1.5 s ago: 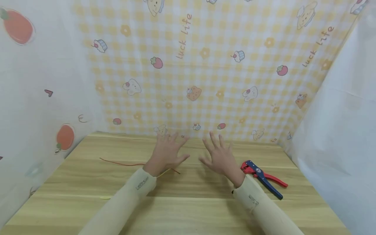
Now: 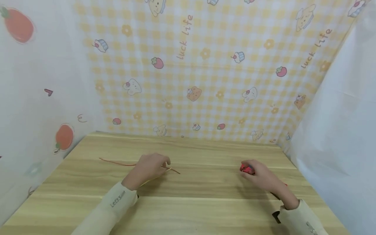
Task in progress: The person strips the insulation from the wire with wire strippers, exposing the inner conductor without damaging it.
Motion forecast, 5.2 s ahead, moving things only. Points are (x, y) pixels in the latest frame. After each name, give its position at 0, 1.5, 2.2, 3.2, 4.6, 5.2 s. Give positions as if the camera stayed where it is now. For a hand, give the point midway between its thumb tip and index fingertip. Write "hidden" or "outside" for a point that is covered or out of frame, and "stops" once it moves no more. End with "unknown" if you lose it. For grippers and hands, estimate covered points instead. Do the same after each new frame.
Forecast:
red and blue wire stripper: (249, 170) (260, 174) (259, 174) (258, 175) (238, 169) (231, 167)
yellow wire: (147, 182) (144, 184) (146, 184) (173, 170) (189, 168) (191, 167)
left hand: (165, 169) (161, 177) (157, 178) (157, 177) (174, 171) (179, 170)
right hand: (239, 169) (263, 182) (261, 185) (258, 181) (238, 176) (230, 175)

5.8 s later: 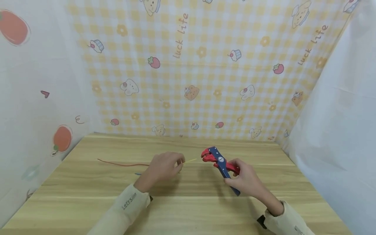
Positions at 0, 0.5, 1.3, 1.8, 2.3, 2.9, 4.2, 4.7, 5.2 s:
red and blue wire stripper: (223, 165) (224, 168) (228, 166) (223, 168) (218, 166) (217, 160) (214, 166) (210, 170) (210, 169)
yellow wire: (187, 162) (187, 162) (188, 161) (186, 161) (185, 159) (185, 158) (182, 155) stops
left hand: (180, 165) (181, 165) (181, 164) (180, 164) (178, 163) (178, 163) (176, 159) stops
right hand: (225, 173) (221, 175) (219, 173) (215, 176) (214, 170) (218, 158) (208, 170) (204, 177) (203, 177)

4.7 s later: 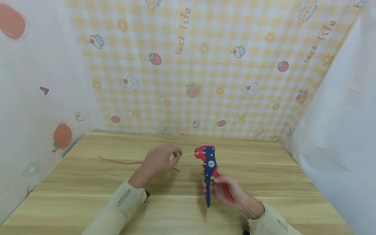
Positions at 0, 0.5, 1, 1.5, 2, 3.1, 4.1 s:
left hand: (178, 159) (178, 158) (179, 159) (179, 158) (180, 159) (185, 156) (186, 156)

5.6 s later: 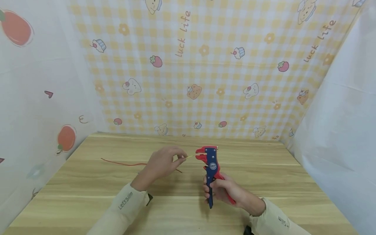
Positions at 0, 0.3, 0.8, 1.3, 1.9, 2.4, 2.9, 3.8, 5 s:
red and blue wire stripper: (213, 172) (214, 172) (215, 174) (216, 176) (217, 176) (217, 177) (217, 177) (216, 178) (214, 181)
yellow wire: (188, 157) (187, 159) (185, 164) (184, 169) (183, 175) (184, 179) (122, 197) (180, 189) (154, 189)
short dark blue-grey wire: (142, 174) (142, 174) (142, 174) (142, 174) (142, 174) (142, 174) (142, 174) (142, 174) (164, 171)
left hand: (184, 161) (183, 162) (182, 167) (181, 172) (179, 179) (178, 182) (177, 190) (176, 192) (161, 170)
right hand: (205, 185) (207, 185) (208, 187) (208, 188) (208, 189) (210, 190) (209, 191) (209, 192) (208, 195)

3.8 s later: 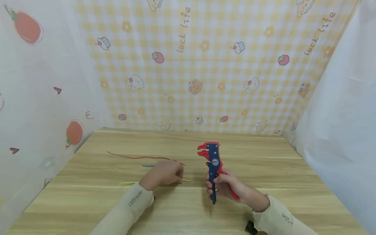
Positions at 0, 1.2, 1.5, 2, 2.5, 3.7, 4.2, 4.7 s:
yellow wire: (182, 180) (159, 177) stops
short dark blue-grey wire: (149, 166) (166, 163) (168, 165) (169, 167) (177, 161) (190, 149) (195, 148) (197, 148)
left hand: (179, 182) (164, 162) (163, 167) (159, 169) (173, 164) (186, 153) (191, 153) (193, 153)

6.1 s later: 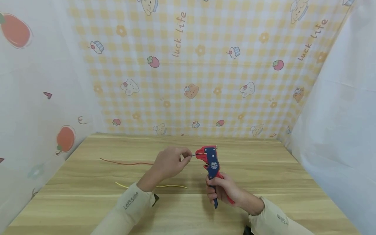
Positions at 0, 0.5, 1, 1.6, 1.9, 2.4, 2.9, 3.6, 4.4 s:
right hand: (207, 184) (206, 184) (206, 185) (204, 179) (203, 177) (204, 182) stops

